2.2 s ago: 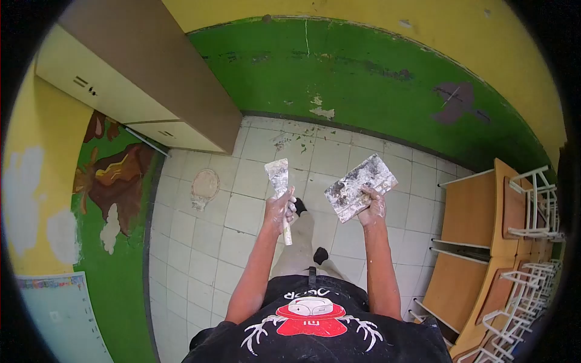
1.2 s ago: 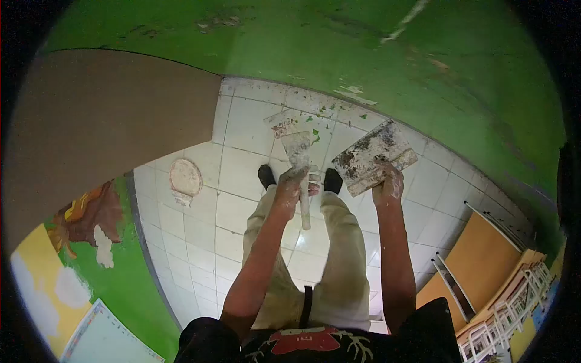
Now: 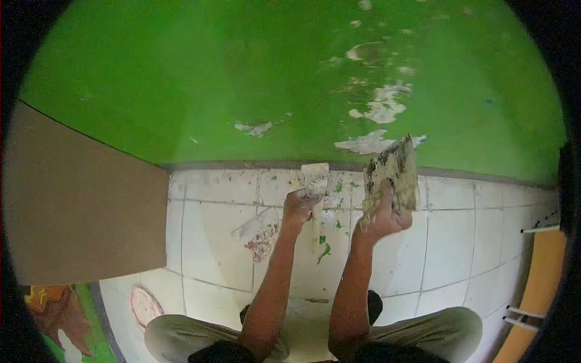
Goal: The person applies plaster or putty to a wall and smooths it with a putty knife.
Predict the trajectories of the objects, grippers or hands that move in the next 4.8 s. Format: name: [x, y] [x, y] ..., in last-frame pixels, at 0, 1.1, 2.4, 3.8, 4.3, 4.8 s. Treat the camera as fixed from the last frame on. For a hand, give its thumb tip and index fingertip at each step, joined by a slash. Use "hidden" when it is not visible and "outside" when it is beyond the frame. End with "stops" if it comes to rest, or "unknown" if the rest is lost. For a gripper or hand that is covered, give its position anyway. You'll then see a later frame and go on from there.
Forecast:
wide rectangular plaster scraper: [391, 180] [312, 160] [342, 165] [343, 152] [346, 162] [347, 164]
left hand: [321, 194]/[318, 200] [248, 156]/[281, 148] [323, 155]/[314, 155] [318, 144]/[309, 158] [324, 153]/[313, 153] [325, 147]/[315, 156]
right hand: [383, 182]/[390, 177] [282, 174]/[295, 150] [380, 157]/[375, 160] [394, 141]/[384, 146] [394, 154]/[383, 168] [394, 155]/[383, 168]

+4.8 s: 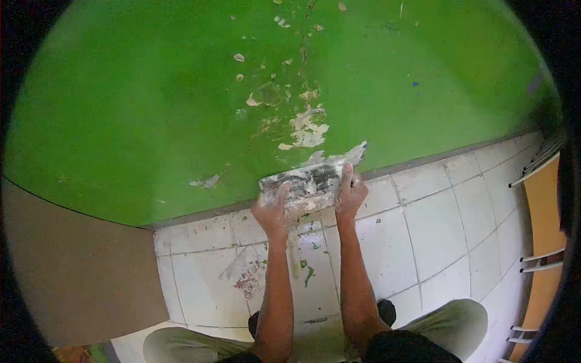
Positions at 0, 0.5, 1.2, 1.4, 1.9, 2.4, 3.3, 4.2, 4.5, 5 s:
wide rectangular plaster scraper: [305, 188] [281, 174] [285, 183] [301, 193] [280, 182] [293, 188] [249, 176] [282, 175] [292, 178] [307, 143]
left hand: [280, 178]/[273, 188] [249, 174]/[249, 186] [265, 184]/[262, 192] [277, 188]/[271, 190] [255, 180]/[251, 184] [261, 186]/[250, 187] [226, 184]/[227, 187] [257, 169]/[248, 179] [263, 171]/[257, 177] [273, 141]/[267, 159]
right hand: [347, 166]/[341, 181] [328, 148]/[328, 159] [332, 160]/[329, 178] [341, 169]/[333, 178] [329, 155]/[326, 178] [330, 158]/[326, 167] [291, 152]/[298, 163] [334, 157]/[325, 179] [342, 153]/[331, 167] [370, 121]/[362, 152]

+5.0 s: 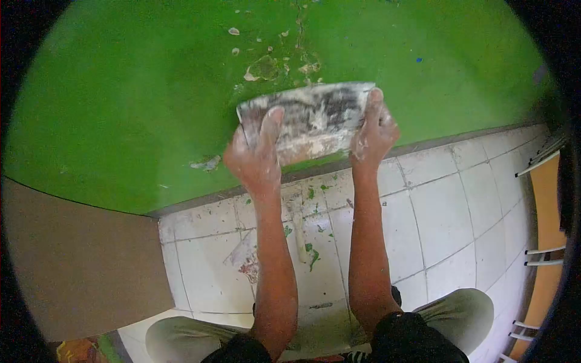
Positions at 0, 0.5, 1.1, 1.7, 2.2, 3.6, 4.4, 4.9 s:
wide rectangular plaster scraper: [309, 121] [319, 158] [330, 159] [331, 151] [311, 102] [374, 131] hidden hidden
left hand: [274, 118]/[268, 138] [298, 144]/[289, 152] [305, 153]/[301, 166] [304, 148]/[302, 166] [263, 115]/[267, 138] [317, 129]/[314, 131] unknown
right hand: [374, 98]/[367, 131] [365, 139]/[358, 163] [375, 138]/[370, 160] [376, 127]/[373, 150] [377, 67]/[383, 106] [387, 146]/[391, 128] unknown

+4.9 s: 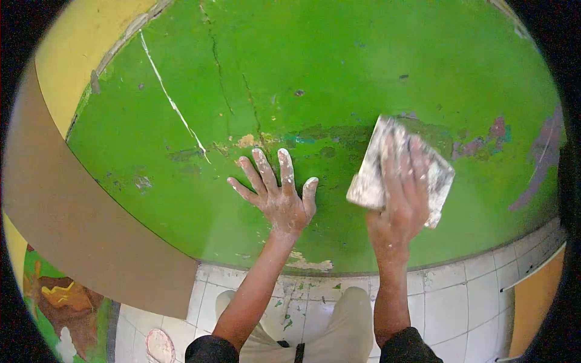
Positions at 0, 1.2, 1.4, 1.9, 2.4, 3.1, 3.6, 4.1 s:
wide rectangular plaster scraper: [400, 172] [310, 149] [310, 179] [294, 189] [256, 205] [158, 73] [162, 63] [182, 151]
left hand: [315, 177]/[281, 148] [216, 151]/[195, 124] [214, 152]/[194, 125] [217, 157]/[188, 133] [197, 180]/[174, 162] [171, 188]/[152, 159] [183, 171]/[158, 154] [175, 189]/[155, 174]
right hand: [381, 188]/[389, 146] [306, 164]/[271, 127] [307, 196]/[274, 163] [288, 200]/[258, 171] [245, 209]/[220, 188] [156, 78]/[129, 55] [159, 77]/[132, 55] [183, 171]/[157, 145]

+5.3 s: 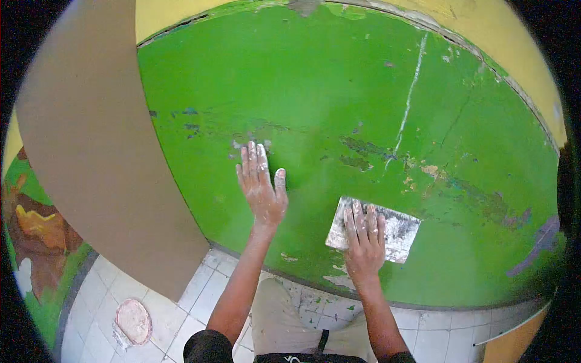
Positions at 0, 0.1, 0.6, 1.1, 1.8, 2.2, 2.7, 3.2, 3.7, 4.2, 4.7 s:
wide rectangular plaster scraper: [373, 231] [394, 192] [442, 191] [508, 173] [488, 241] [493, 229] [451, 218] [389, 211] [334, 193] [280, 187] [277, 186]
left hand: [281, 170]/[259, 146] [281, 169]/[260, 146] [347, 158]/[327, 124] [370, 148]/[349, 111] [378, 151]/[358, 113] unknown
right hand: [359, 230]/[349, 206] [377, 197]/[373, 168] [429, 202]/[433, 166] [500, 191]/[507, 158] [475, 242]/[485, 225] [479, 235]/[490, 218] [438, 229]/[438, 198] [377, 218]/[365, 190] [323, 200]/[303, 174] [276, 188]/[257, 160] [266, 190]/[254, 163]

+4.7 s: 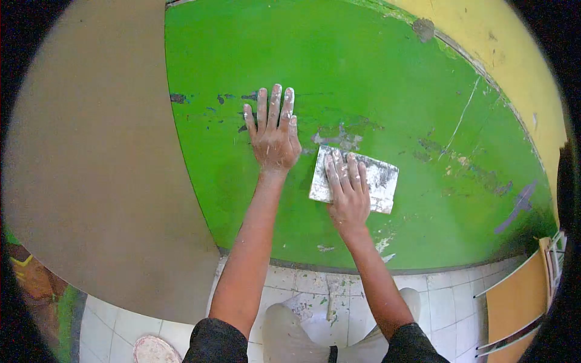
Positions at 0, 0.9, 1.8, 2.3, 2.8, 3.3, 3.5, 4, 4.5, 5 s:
wide rectangular plaster scraper: [354, 180] [360, 131] [393, 154] [434, 148] [408, 138] [346, 121] [331, 168] [305, 158] [302, 156] [331, 172]
left hand: [291, 117]/[289, 90] [292, 115]/[286, 90] [298, 116]/[291, 89] [301, 115]/[289, 88] [287, 118]/[279, 91] [265, 122]/[257, 94] [264, 118]/[255, 91] [242, 118]/[234, 96] stops
right hand: [337, 184]/[329, 158] [349, 144]/[338, 111] [372, 155]/[376, 126] [427, 158]/[425, 127] [399, 149]/[394, 118] [335, 132]/[324, 100] [318, 173]/[310, 148] [290, 165]/[282, 139] [290, 162]/[282, 135] [323, 182]/[320, 154]

